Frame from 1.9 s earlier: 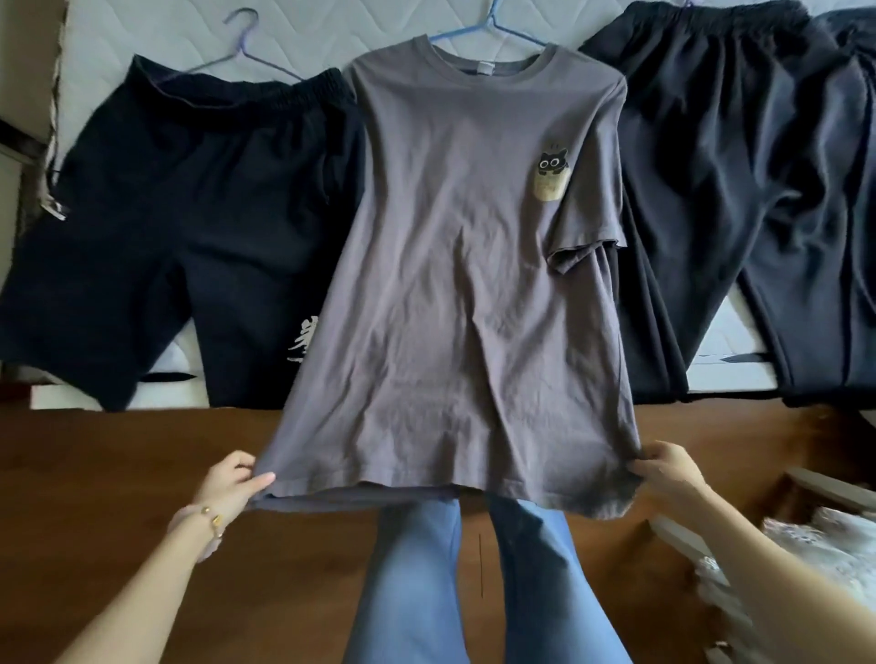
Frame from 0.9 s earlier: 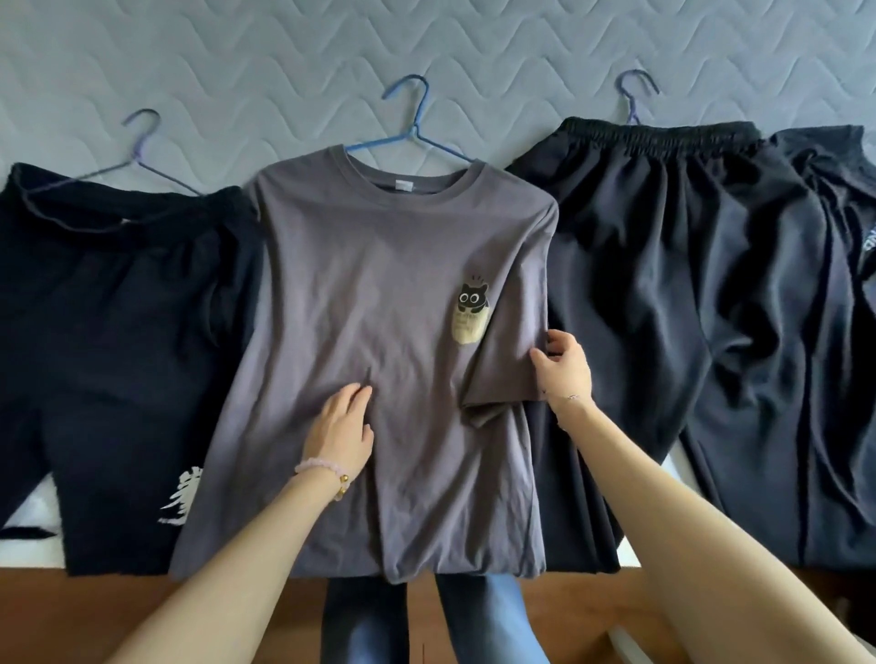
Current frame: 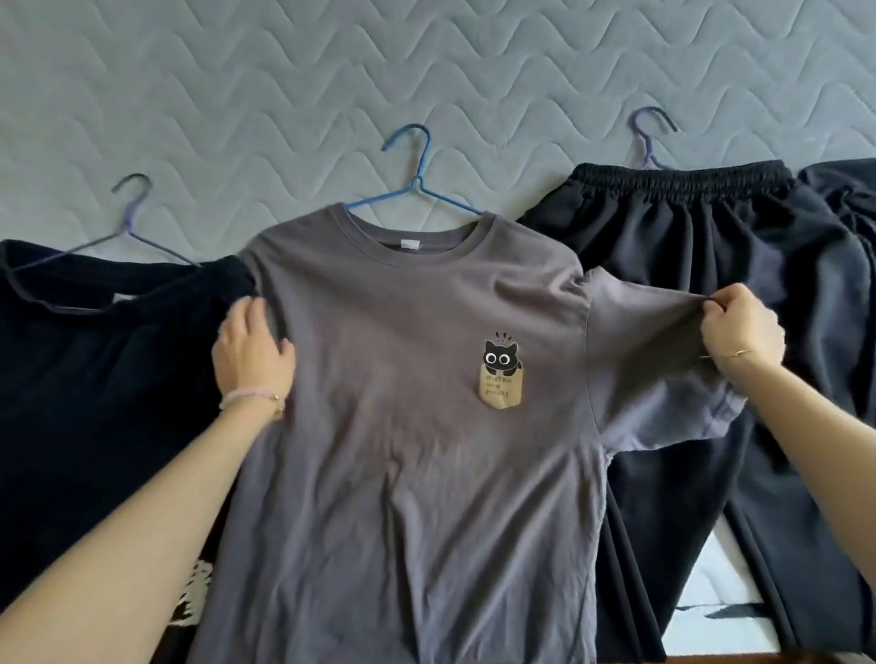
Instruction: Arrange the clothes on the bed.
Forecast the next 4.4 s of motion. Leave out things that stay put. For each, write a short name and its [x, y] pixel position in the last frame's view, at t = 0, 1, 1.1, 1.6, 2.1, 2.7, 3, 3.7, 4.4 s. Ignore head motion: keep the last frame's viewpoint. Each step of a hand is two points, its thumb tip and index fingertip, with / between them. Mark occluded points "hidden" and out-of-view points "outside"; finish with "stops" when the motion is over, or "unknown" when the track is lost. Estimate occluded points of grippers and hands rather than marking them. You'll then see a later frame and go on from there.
gray cat-print T-shirt on blue hanger: [418, 431] [447, 435] [456, 432] [434, 425] [440, 378] [427, 381] [431, 382] [447, 365] [450, 362]
left hand: [287, 348]/[263, 309] [267, 322]/[256, 305] [263, 280]/[245, 259] [275, 230]/[270, 228] [232, 152]/[233, 157] [361, 278]/[363, 250] [344, 312]/[342, 286] [272, 193]/[263, 189] [283, 173]/[276, 164]
right hand: [710, 304]/[710, 303] [693, 313]/[706, 309] [701, 315]/[702, 313] [693, 295]/[690, 295] [709, 197]/[709, 204] [546, 189]/[546, 180] [513, 200]/[518, 199] [526, 132]/[527, 130] [522, 146]/[527, 139]

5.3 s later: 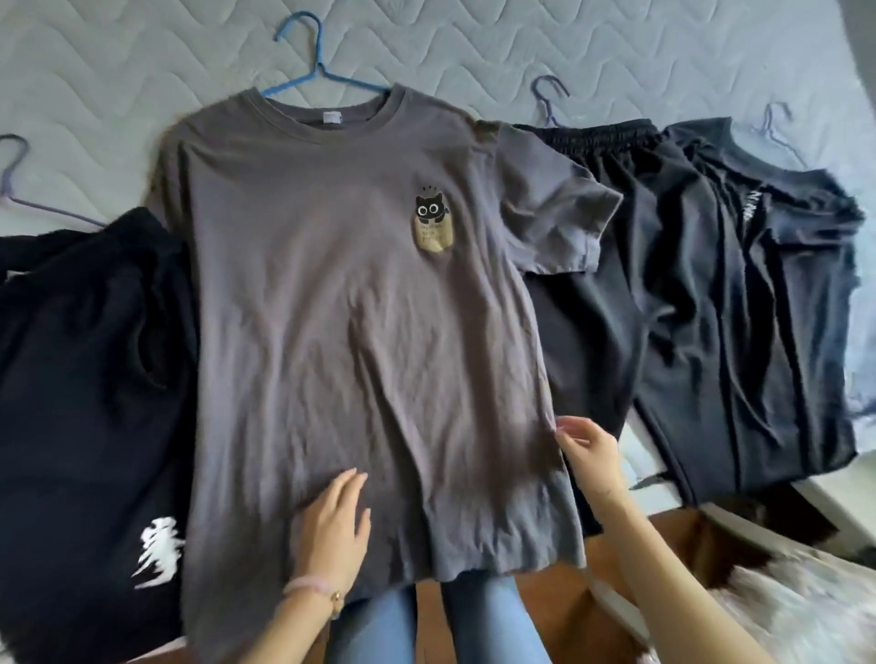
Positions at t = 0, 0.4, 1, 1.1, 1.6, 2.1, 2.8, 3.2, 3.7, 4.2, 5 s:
gray cat-print T-shirt on blue hanger: [363, 335] [299, 314] stops
black long pants on purple hanger: [643, 301] [643, 301] [639, 315] [636, 312] [633, 321] [626, 319] [658, 341] [685, 359] [635, 359] [594, 324] [594, 324]
left hand: [367, 533]/[364, 493] [522, 495]/[517, 470] [588, 496]/[564, 481] [596, 485]/[562, 479] [578, 487]/[586, 508] [580, 506]/[575, 514] [694, 501]/[702, 488] [774, 595]/[709, 532] outside/[592, 642] [557, 603]/[551, 578] [699, 494]/[681, 486]
right hand: [554, 432]/[549, 421] [626, 487]/[623, 472] [617, 462]/[645, 477] [627, 461]/[648, 475] [642, 452]/[659, 460] [623, 478]/[614, 465] [786, 488]/[746, 479] outside/[809, 529] [711, 560]/[699, 570] [699, 557]/[683, 543] [797, 462]/[781, 448]

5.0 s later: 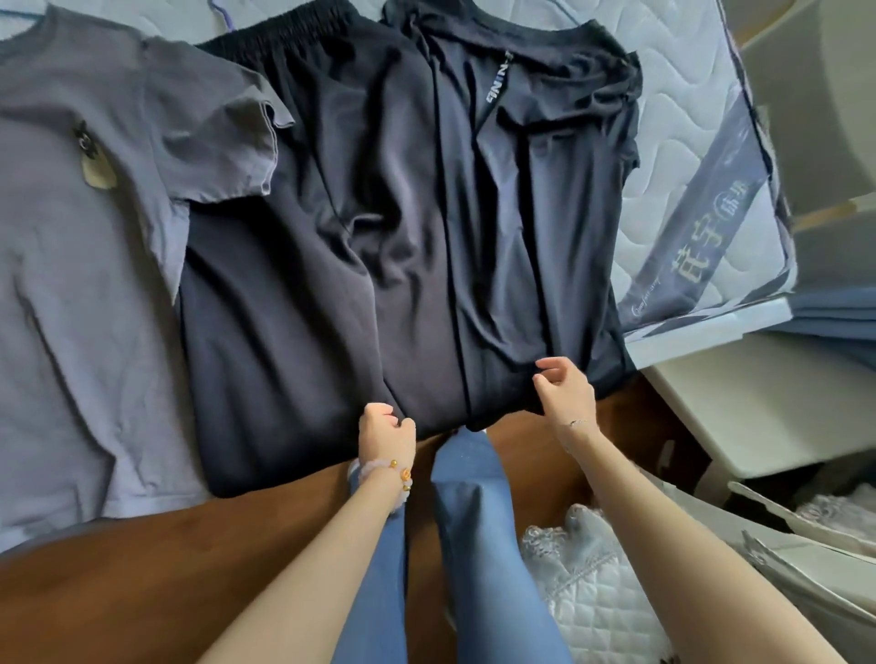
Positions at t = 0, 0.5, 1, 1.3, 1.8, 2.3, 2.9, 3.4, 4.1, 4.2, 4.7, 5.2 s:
black Li-Ning T-shirt on blue hanger: [534, 219] [535, 215] [540, 203] [547, 199] [637, 187] [618, 199] [624, 189] [625, 199] [600, 218] [607, 212] [617, 209] [608, 204]
left hand: [405, 421]/[396, 414] [479, 382]/[459, 368] [501, 370]/[501, 365] [510, 343]/[492, 346] [618, 342]/[619, 356] [584, 318]/[549, 320] [572, 324]/[519, 328] [608, 351]/[592, 367] [508, 379]/[503, 377] [516, 351]/[507, 345] [506, 224]/[498, 232] [440, 35]/[424, 16]
right hand: [539, 381]/[533, 366] [599, 349]/[609, 340] [653, 322]/[647, 336] [660, 316]/[670, 331] [795, 274]/[794, 284] [816, 249]/[799, 260] [873, 213]/[858, 225] [800, 287]/[795, 290] [797, 305]/[799, 306] [798, 289]/[804, 290] [769, 196]/[759, 191] [663, 63]/[666, 69]

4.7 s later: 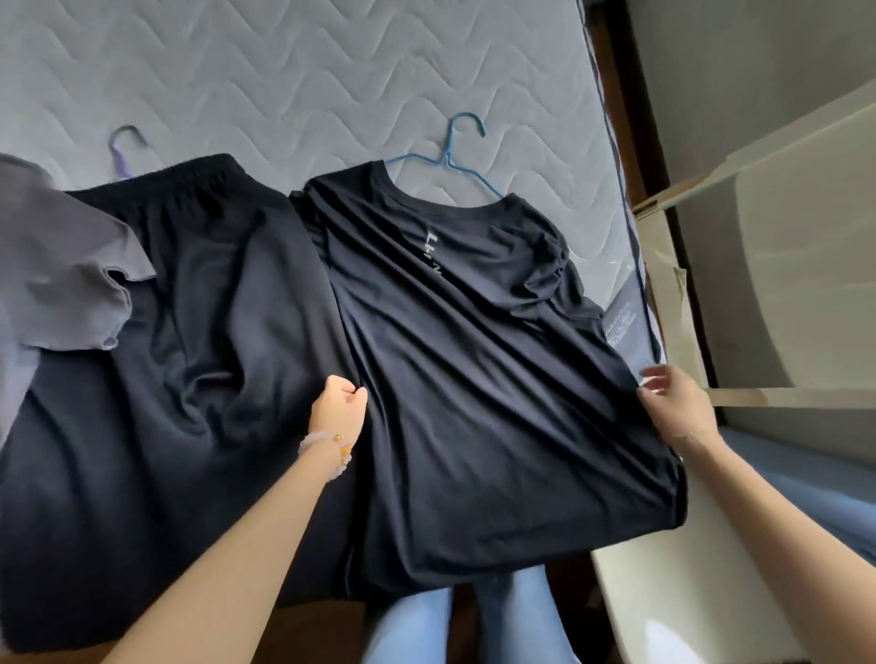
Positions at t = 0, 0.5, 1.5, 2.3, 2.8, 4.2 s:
black Li-Ning T-shirt on blue hanger: [486, 383] [481, 375] [494, 302] [492, 320] [489, 313] [509, 324]
left hand: [360, 393]/[356, 397] [319, 195]/[309, 173] [372, 104]/[377, 118] [443, 222]/[439, 196] [359, 180]/[353, 160] [301, 223]/[310, 228]
right hand: [644, 395]/[642, 381] [551, 235]/[560, 237] [621, 173]/[624, 153] [633, 204]/[632, 209] [684, 222]/[666, 238] [729, 214]/[746, 197]

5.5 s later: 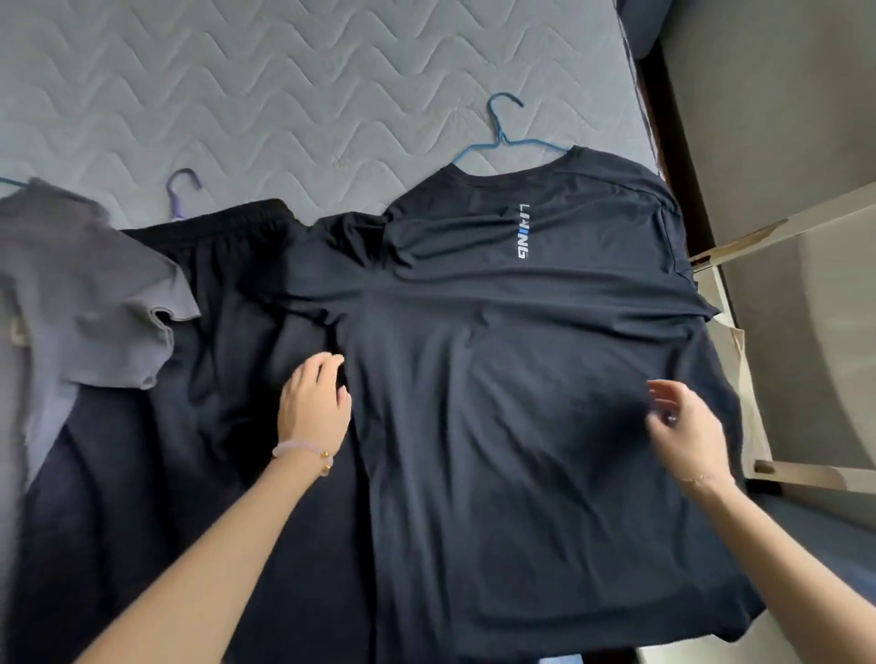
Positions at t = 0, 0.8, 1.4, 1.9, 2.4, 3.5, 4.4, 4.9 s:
black long pants on purple hanger: [205, 438] [205, 438] [237, 433] [240, 436] [226, 419] stops
black Li-Ning T-shirt on blue hanger: [541, 397] [541, 397] [541, 397] [541, 397] [541, 397] [541, 397] [539, 349] [534, 351]
left hand: [340, 385]/[338, 355] outside [10, 602]/[24, 614] outside outside outside [345, 415]/[349, 390] [364, 460]/[362, 415]
right hand: [657, 416]/[652, 386] outside/[334, 636] [184, 627]/[181, 646] outside outside [584, 526]/[573, 512] [559, 174]/[555, 147] [567, 152]/[574, 160]

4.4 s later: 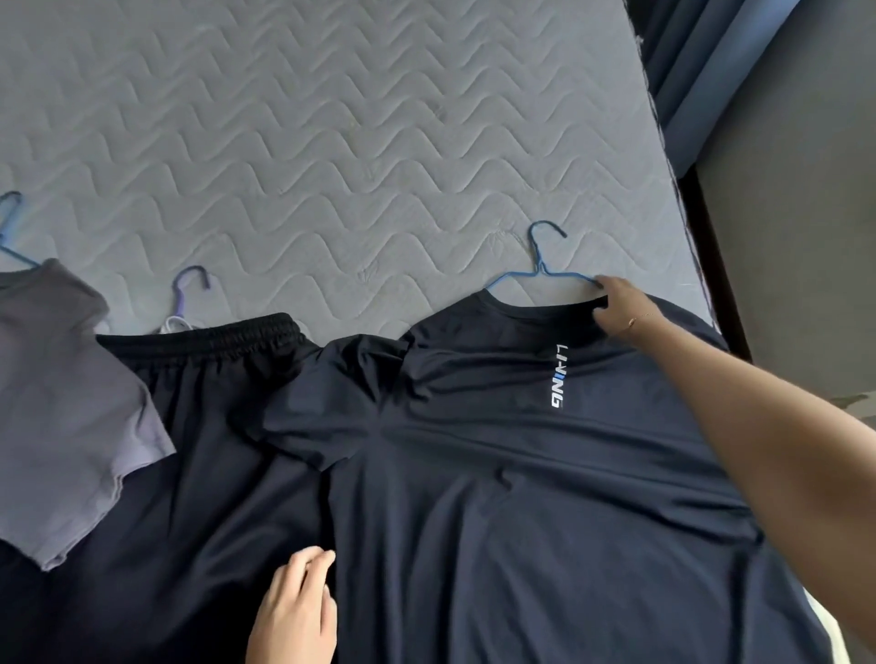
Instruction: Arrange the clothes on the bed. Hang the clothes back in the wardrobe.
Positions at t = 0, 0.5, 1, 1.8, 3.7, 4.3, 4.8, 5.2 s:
gray cat-print T-shirt on blue hanger: [55, 411] [55, 411] [55, 411] [55, 411] [55, 411] [55, 411] [195, 409] [211, 413]
black Li-Ning T-shirt on blue hanger: [561, 493] [558, 505] [597, 631] hidden hidden outside outside outside
left hand: [321, 592]/[331, 554] [336, 657]/[343, 587] outside unknown
right hand: [600, 313]/[596, 281] [615, 301]/[621, 308] [588, 125]/[606, 155] unknown

